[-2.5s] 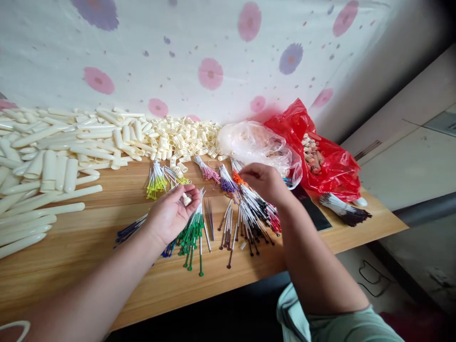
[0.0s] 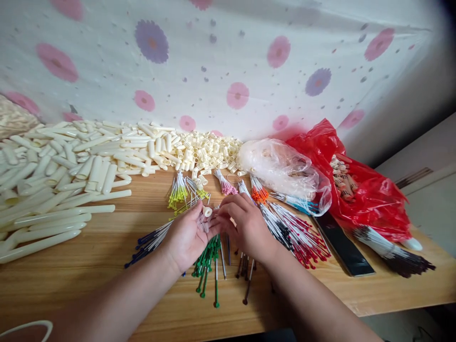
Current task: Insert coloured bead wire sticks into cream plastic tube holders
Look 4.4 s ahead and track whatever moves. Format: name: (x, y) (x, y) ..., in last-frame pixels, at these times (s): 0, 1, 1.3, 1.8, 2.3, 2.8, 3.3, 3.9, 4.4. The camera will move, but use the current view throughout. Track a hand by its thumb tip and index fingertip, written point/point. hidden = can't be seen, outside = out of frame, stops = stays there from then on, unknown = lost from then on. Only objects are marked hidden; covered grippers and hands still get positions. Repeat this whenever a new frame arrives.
cream plastic holder with stem: (207, 212) (220, 208) stops
left hand: (204, 202)/(209, 205) (219, 208)/(215, 207) (223, 210)/(219, 211) (219, 206)/(212, 214) (218, 204)/(212, 215) (223, 209)/(217, 213) (224, 209)/(216, 215) (218, 204)/(213, 219) (223, 210)/(216, 216)
right hand: (219, 216)/(218, 215) (227, 209)/(224, 212) (227, 207)/(228, 212) (228, 212)/(225, 213) (230, 212)/(228, 212) (227, 207)/(232, 219) (228, 208)/(228, 214) stops

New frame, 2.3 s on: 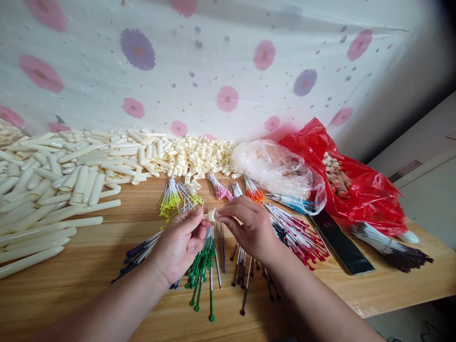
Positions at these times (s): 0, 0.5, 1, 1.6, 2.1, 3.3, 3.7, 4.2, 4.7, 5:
left hand: (208, 210)/(203, 222) (214, 215)/(208, 219) (214, 215)/(208, 221) (208, 209)/(205, 225) (214, 216)/(207, 222) (216, 215)/(209, 222) (207, 209)/(205, 227) (200, 212)/(203, 213) stops
right hand: (221, 218)/(219, 217) (218, 212)/(225, 225) (219, 213)/(220, 220) (221, 217)/(218, 218) (220, 216)/(219, 218) (220, 212)/(224, 221) (224, 215)/(222, 217) (213, 226)/(203, 222) (202, 239)/(205, 241) (202, 242)/(208, 243)

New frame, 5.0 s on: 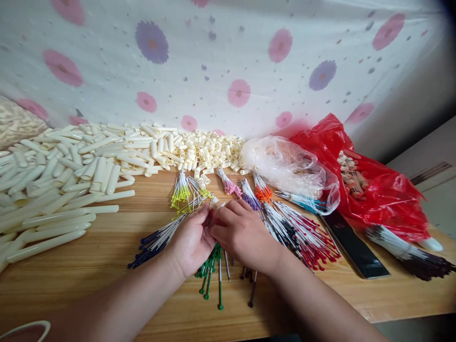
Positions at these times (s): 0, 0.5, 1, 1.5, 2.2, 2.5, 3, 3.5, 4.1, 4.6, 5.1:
cream plastic holder with stem: (221, 205) (224, 206) (228, 206) (227, 206) (227, 208) (227, 207) (227, 208) (226, 207) (226, 208) (227, 209) (240, 201)
left hand: (208, 206)/(211, 205) (215, 208)/(218, 208) (224, 210)/(221, 217) (225, 210)/(219, 215) (227, 210)/(219, 219) (227, 210)/(219, 217) (227, 210)/(219, 217) (226, 209)/(217, 217) (226, 209)/(218, 218) (224, 210)/(219, 219) (219, 204)/(218, 205)
right hand: (212, 234)/(217, 235) (221, 220)/(218, 222) (236, 204)/(238, 201) (235, 207)/(237, 206) (231, 208)/(236, 216) (232, 205)/(235, 214) (233, 205)/(235, 213) (231, 206)/(233, 212) (231, 206)/(235, 215) (232, 205)/(237, 217) (239, 202)/(244, 211)

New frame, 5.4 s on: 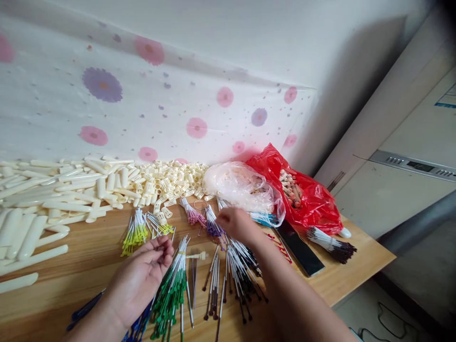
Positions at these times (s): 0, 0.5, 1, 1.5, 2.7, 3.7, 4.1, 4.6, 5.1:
handful of cream plastic holders: hidden hidden hidden (201, 227) (165, 272) (164, 265) (163, 267) (157, 265) (163, 282)
handful of small clear plastic pieces: hidden (161, 253) (160, 253) (173, 261) hidden hidden hidden hidden hidden
left hand: (166, 252)/(166, 238) (159, 239)/(170, 234) (154, 237)/(168, 234) (163, 238)/(181, 241) (165, 246)/(168, 244) (162, 238)/(170, 242) (165, 243)/(174, 239) (159, 241)/(167, 240) (179, 246)/(178, 249)
right hand: (219, 219)/(222, 224) (243, 193)/(244, 189) (250, 182)/(252, 178) (193, 219)/(192, 211) (165, 269)/(153, 257) (180, 268)/(162, 257) (172, 276)/(171, 276) (179, 262)/(174, 263) (188, 247)/(188, 249)

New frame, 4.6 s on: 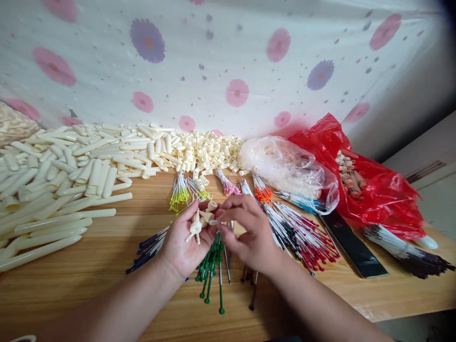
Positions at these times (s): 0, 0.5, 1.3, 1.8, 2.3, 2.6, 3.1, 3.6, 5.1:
handful of cream plastic holders: (200, 222) (207, 239) (204, 235) (206, 234) (205, 233) (204, 235) (204, 235) (205, 236) (205, 231)
cream plastic holder with stem: hidden (220, 214) (222, 211) (224, 213) (222, 212) (222, 212) (222, 211) (223, 213) (231, 207)
left hand: (201, 202)/(209, 202) (220, 210)/(219, 213) (223, 212)/(216, 212) (224, 213)/(218, 214) (222, 213)/(216, 213) (222, 212)/(216, 213) (224, 212)/(216, 213) (224, 213)/(216, 214) (211, 204)/(214, 208)
right hand: (223, 225)/(219, 224) (230, 213)/(230, 214) (228, 215)/(225, 216) (229, 209)/(234, 221) (226, 213)/(229, 216) (229, 211)/(232, 217) (227, 211)/(229, 217) (227, 210)/(228, 214) (239, 206)/(241, 210)

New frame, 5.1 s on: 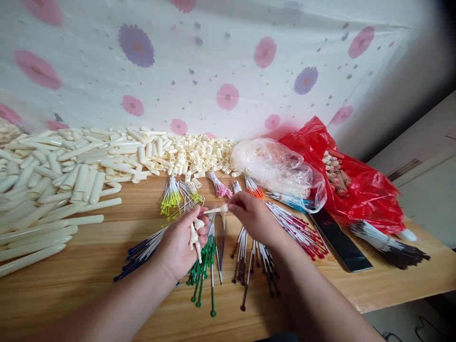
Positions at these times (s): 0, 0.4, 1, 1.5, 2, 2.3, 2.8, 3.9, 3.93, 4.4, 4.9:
handful of cream plastic holders: (195, 235) (187, 227) (187, 226) (198, 231) (193, 226) (205, 232) (202, 220) stops
cream plastic holder with stem: hidden hidden (216, 206) (213, 208) (210, 211) (209, 212) (217, 218) (219, 225) (219, 226) (220, 231) (218, 227)
left hand: (201, 207)/(205, 210) (184, 207)/(193, 207) (188, 205)/(196, 209) (201, 209)/(203, 207) (194, 206)/(200, 207) (218, 216)/(215, 225) (221, 226)/(212, 236) (221, 230)/(215, 241) (221, 232)/(216, 243) stops
right hand: (230, 208)/(231, 211) (221, 217)/(216, 218) (218, 223)/(219, 222) (213, 220)/(207, 219) (211, 222)/(209, 225) (218, 217)/(222, 220) (223, 215)/(223, 215) (224, 224)/(222, 226) (225, 224)/(222, 227) (228, 228)/(223, 227) (227, 228)/(222, 227)

